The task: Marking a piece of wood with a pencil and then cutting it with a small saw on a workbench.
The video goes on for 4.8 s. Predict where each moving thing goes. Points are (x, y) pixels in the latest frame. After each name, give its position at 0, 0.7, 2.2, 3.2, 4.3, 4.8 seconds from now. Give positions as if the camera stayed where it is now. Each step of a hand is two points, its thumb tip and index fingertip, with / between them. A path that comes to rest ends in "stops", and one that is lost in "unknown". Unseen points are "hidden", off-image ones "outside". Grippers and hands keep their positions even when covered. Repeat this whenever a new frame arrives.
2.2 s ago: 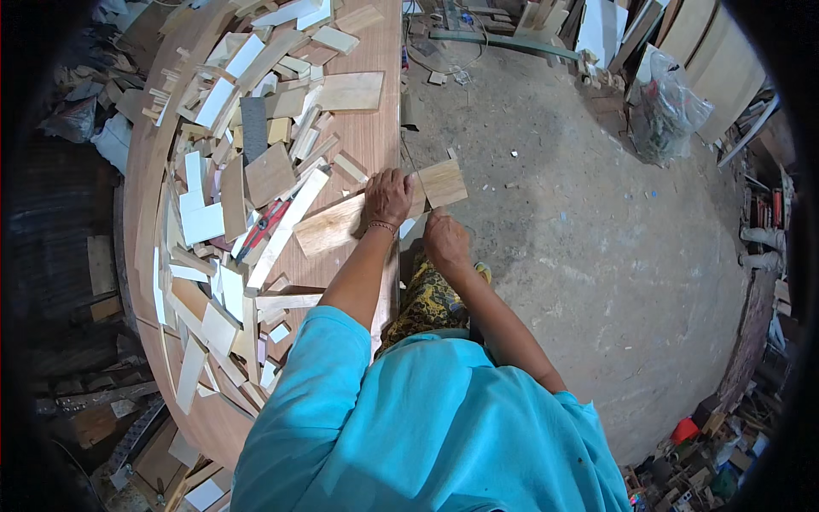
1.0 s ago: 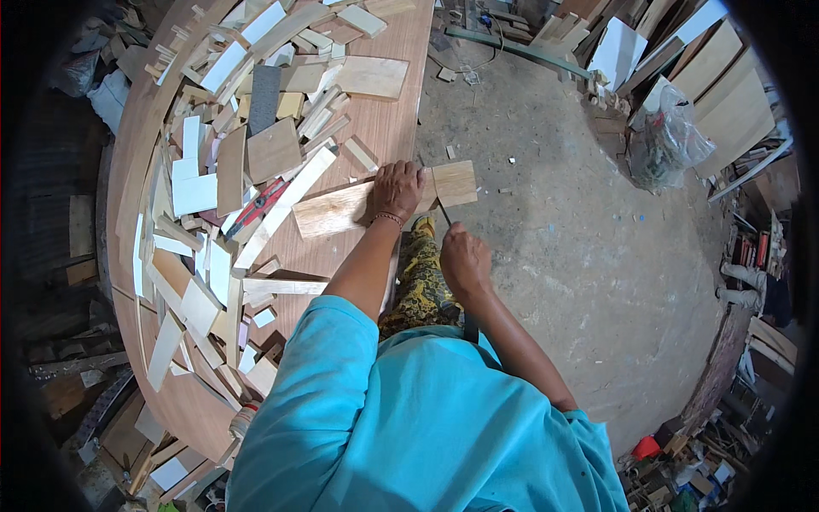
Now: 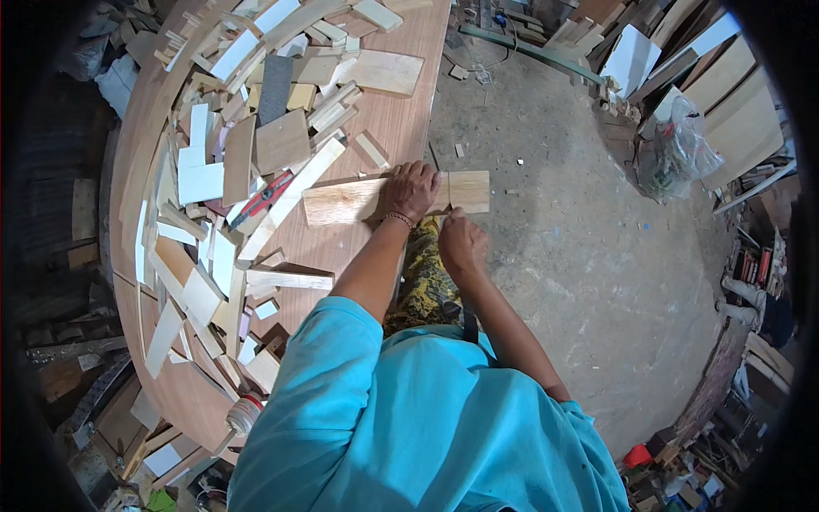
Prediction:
small thin-bladed hand saw: (449, 197) (451, 218) (444, 195) (453, 201) (450, 220) (453, 208)
left hand: (437, 176)/(428, 175) (434, 174)/(424, 172) (430, 193)/(418, 175) stops
right hand: (449, 222)/(454, 221) (460, 250)/(464, 248) (448, 216)/(449, 221) (455, 231)/(458, 233) (460, 242)/(462, 243) (455, 230)/(457, 236)

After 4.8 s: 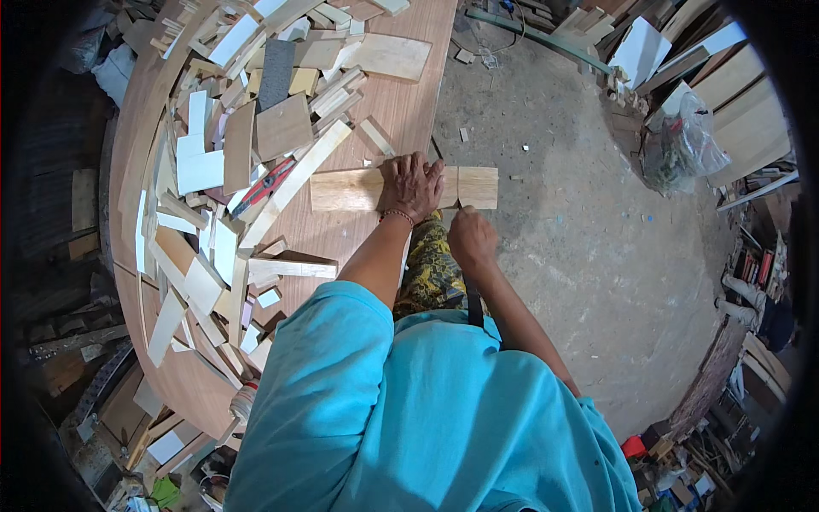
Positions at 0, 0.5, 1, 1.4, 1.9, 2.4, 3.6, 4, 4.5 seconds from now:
right hand: (459, 219)/(461, 225) (461, 215)/(462, 216) (464, 219)/(464, 227) (466, 219)/(466, 223) (449, 227)/(451, 226) (446, 231)/(451, 227) (452, 232)/(453, 232) (451, 220)/(451, 222) (452, 217)/(452, 222)

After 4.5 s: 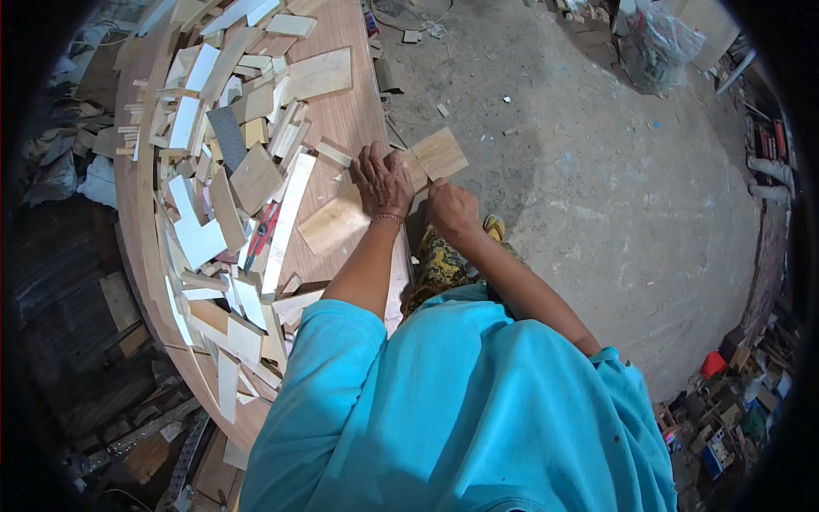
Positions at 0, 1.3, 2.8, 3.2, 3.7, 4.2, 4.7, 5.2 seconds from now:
light wooden plank with one white face: (381, 191) (377, 188) (371, 199) (374, 203) (371, 207) (373, 206) (370, 205) (358, 212)
small thin-bladed hand saw: (421, 170) (418, 168) (419, 178) (419, 186) (423, 195) (436, 206) (435, 205) (454, 203)
left hand: (404, 170)/(395, 155) (398, 162)/(389, 148) (408, 152)/(391, 159) (402, 177)/(384, 167) (399, 175)/(383, 166) stops
right hand: (434, 201)/(437, 205) (436, 199)/(439, 199) (434, 206)/(435, 207) (428, 204)/(436, 209) (445, 221)/(449, 220) (454, 231)/(459, 232) (454, 229)/(456, 227) (472, 213)/(479, 224)

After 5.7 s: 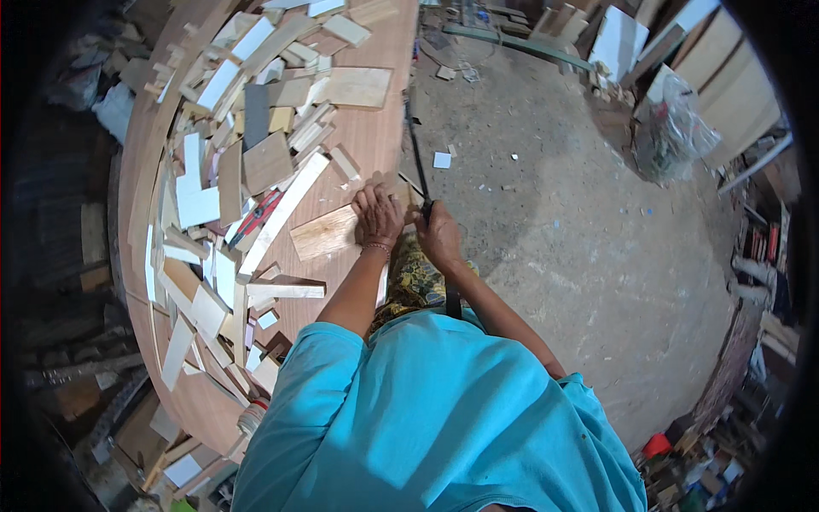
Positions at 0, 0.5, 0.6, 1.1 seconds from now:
light wooden plank with one white face: (353, 224) (345, 213) (340, 207) (304, 203)
small thin-bladed hand saw: (418, 164) (410, 127) (390, 105) (278, 121)
left hand: (395, 198)/(383, 186) (396, 195)/(370, 166) (393, 197)/(354, 156) (235, 201)/(257, 163)
right hand: (421, 216)/(433, 213) (411, 186)/(413, 179) (397, 167)/(400, 162) (306, 176)/(317, 165)

